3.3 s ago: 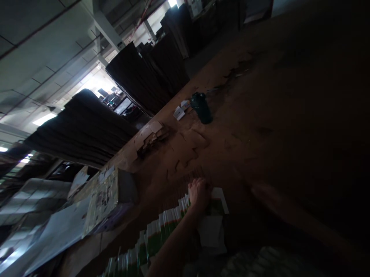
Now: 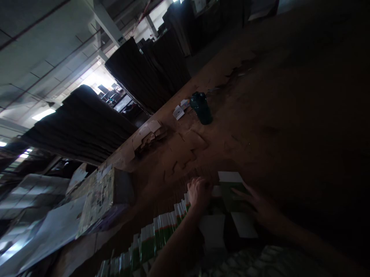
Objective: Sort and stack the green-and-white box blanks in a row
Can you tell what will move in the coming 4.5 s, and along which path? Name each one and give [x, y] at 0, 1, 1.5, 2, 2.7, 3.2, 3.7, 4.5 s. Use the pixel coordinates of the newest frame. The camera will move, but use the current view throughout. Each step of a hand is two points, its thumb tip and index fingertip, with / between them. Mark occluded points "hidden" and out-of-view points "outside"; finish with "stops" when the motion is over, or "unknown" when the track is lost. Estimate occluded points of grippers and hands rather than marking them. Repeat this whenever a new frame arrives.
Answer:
green-and-white box blank: hidden [222, 199] [226, 205] [227, 205] hidden hidden hidden hidden
green-and-white box blank: hidden hidden hidden hidden [223, 203] [229, 203] [233, 203] hidden
left hand: [209, 184]/[212, 186] [208, 173]/[207, 168] [210, 181]/[213, 183] [217, 184]/[216, 179] [212, 173]/[210, 169] [213, 180]/[215, 183] [226, 186]/[222, 171] [216, 177]/[217, 179]
right hand: [244, 195]/[238, 188] [229, 195]/[233, 200] unknown

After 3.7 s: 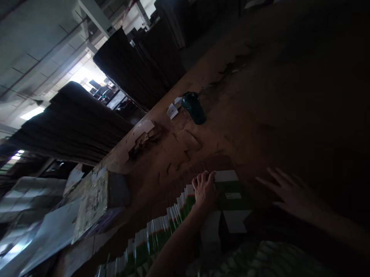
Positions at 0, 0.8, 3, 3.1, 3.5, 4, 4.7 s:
left hand: [219, 187]/[215, 173] [209, 178]/[210, 181] [210, 180]/[211, 181] [210, 180]/[211, 182] [215, 182]/[213, 177] [217, 177]/[212, 164] [212, 177]/[214, 178]
right hand: [268, 197]/[255, 180] [264, 177]/[258, 176] [245, 187]/[248, 190] [245, 188]/[251, 193] [244, 190]/[250, 193] [264, 189]/[252, 178] [245, 192]/[238, 182]

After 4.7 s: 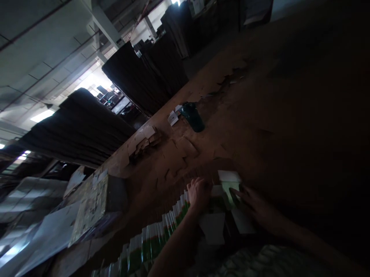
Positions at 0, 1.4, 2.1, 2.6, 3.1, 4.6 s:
left hand: [209, 184]/[211, 186] [210, 183]/[211, 185] [222, 190]/[221, 174] [213, 176]/[210, 169] [212, 183]/[212, 183] [215, 178]/[216, 180]
right hand: [240, 200]/[234, 191] [257, 180]/[250, 179] [247, 203]/[239, 188] [232, 203]/[238, 215] [244, 191]/[239, 184] unknown

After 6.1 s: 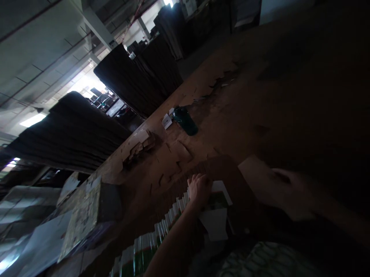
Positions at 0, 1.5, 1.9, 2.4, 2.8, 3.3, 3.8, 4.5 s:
green-and-white box blank: hidden [219, 200] [229, 203] [226, 203] [222, 206] [224, 206] [225, 201] hidden
left hand: [210, 181]/[212, 183] [210, 172]/[206, 167] [211, 181]/[212, 182] [209, 183]/[209, 183] [208, 186]/[210, 179] [217, 193]/[216, 180] [215, 183]/[208, 167] [209, 180]/[212, 181]
right hand: [270, 176]/[263, 173] [226, 203]/[232, 217] [260, 176]/[255, 175] [235, 203]/[229, 186] [232, 206]/[225, 188] [230, 204]/[225, 185] [261, 186]/[251, 174] [251, 183]/[242, 177]

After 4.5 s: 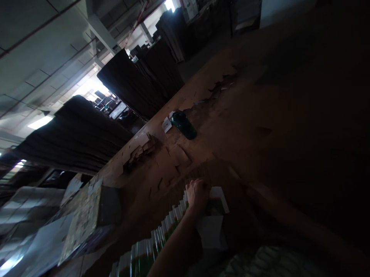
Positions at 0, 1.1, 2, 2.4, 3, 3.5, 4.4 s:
green-and-white box blank: hidden hidden [214, 198] [226, 206] [223, 207] [229, 204] hidden
left hand: [207, 185]/[210, 186] [221, 198]/[215, 176] [209, 172]/[211, 174] [208, 183]/[210, 186] [208, 183]/[209, 186] [219, 188]/[212, 181] [210, 182]/[212, 183]
right hand: [247, 189]/[239, 182] [273, 197]/[259, 179] [276, 177]/[275, 160] [254, 178]/[247, 175] [229, 205]/[224, 188] [261, 195]/[253, 177] [255, 183]/[247, 182]

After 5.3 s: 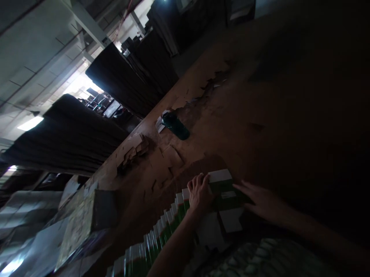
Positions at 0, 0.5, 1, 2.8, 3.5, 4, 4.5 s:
green-and-white box blank: hidden [213, 200] [223, 202] hidden hidden hidden hidden
green-and-white box blank: hidden hidden hidden hidden hidden [215, 193] [223, 200]
left hand: [214, 191]/[210, 175] [201, 174]/[201, 170] [206, 180]/[208, 182] [206, 179]/[208, 180] [218, 185]/[213, 170] [204, 168]/[204, 164] [207, 177]/[208, 179]
right hand: [245, 201]/[235, 184] [223, 205]/[230, 213] unknown

